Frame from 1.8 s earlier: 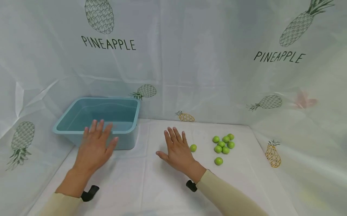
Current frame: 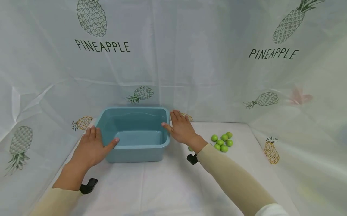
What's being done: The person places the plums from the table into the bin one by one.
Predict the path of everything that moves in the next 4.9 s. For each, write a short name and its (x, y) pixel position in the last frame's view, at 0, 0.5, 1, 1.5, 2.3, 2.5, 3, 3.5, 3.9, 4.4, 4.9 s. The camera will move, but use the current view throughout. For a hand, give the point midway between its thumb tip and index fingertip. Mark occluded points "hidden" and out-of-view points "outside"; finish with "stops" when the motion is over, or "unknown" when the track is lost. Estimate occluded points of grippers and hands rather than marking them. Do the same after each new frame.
blue plastic bin: (133, 134) (147, 142) (148, 142) (149, 147) (150, 152) (150, 152) (154, 152) (161, 152) stops
green plum: (190, 148) (190, 148) (190, 148) (192, 148) (195, 147) (195, 147) (199, 140) (202, 121) (163, 121) (142, 144) (144, 152)
left hand: (104, 135) (119, 147) (116, 132) (117, 136) (115, 138) (115, 138) (119, 137) (126, 138) stops
right hand: (167, 119) (175, 122) (179, 127) (181, 129) (196, 146) (195, 148) (203, 143) (206, 124) (167, 124) (145, 146) (147, 155)

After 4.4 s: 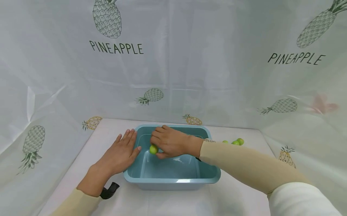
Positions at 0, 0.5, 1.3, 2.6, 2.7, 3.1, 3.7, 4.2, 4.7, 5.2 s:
green plum: (153, 149) (155, 158) (156, 158) (154, 176) (154, 176) (154, 176) (154, 176) (154, 176) (154, 176) hidden
right hand: (155, 151) (157, 159) (157, 160) (161, 144) (163, 140) (192, 127) (232, 140) (234, 165) (234, 169) (238, 164)

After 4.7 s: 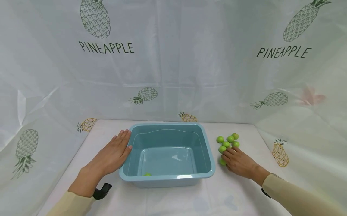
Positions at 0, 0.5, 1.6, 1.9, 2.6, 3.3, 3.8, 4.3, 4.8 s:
green plum: (223, 162) (227, 156) (224, 143) (220, 135) (183, 122) (155, 138) (153, 148) (154, 152) (153, 162)
right hand: (228, 163) (232, 158) (231, 145) (226, 137) (187, 123) (158, 139) (155, 150) (157, 154) (157, 154)

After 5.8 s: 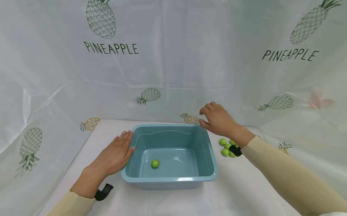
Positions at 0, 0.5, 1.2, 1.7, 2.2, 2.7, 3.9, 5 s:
green plum: (233, 154) (233, 154) (233, 154) (233, 153) (236, 151) (238, 148) (226, 133) (162, 132)
right hand: (202, 119) (233, 134) (239, 154) (237, 156) (242, 155) (245, 151) (231, 134) (164, 133)

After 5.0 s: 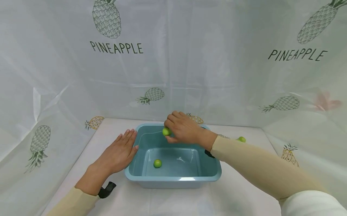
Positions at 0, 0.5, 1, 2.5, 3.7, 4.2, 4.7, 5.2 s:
green plum: (166, 132) (165, 144) (166, 148) (146, 169) stops
green plum: (229, 153) (229, 153) (229, 153) (229, 153) (227, 152) (227, 143) (225, 137) (205, 132)
right hand: (168, 132) (167, 146) (167, 149) (235, 140) (233, 154) (234, 144) (230, 139) (209, 134)

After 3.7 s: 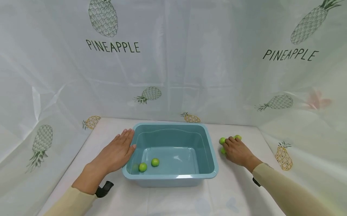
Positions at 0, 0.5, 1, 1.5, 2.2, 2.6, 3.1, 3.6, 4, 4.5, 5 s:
green plum: (223, 150) (224, 141) (221, 135) (202, 129) (181, 146) (182, 145) (200, 159) stops
right hand: (229, 152) (230, 143) (226, 138) (206, 132) (183, 151) (183, 150) (183, 145) (205, 130) (230, 138) (235, 149) (234, 149)

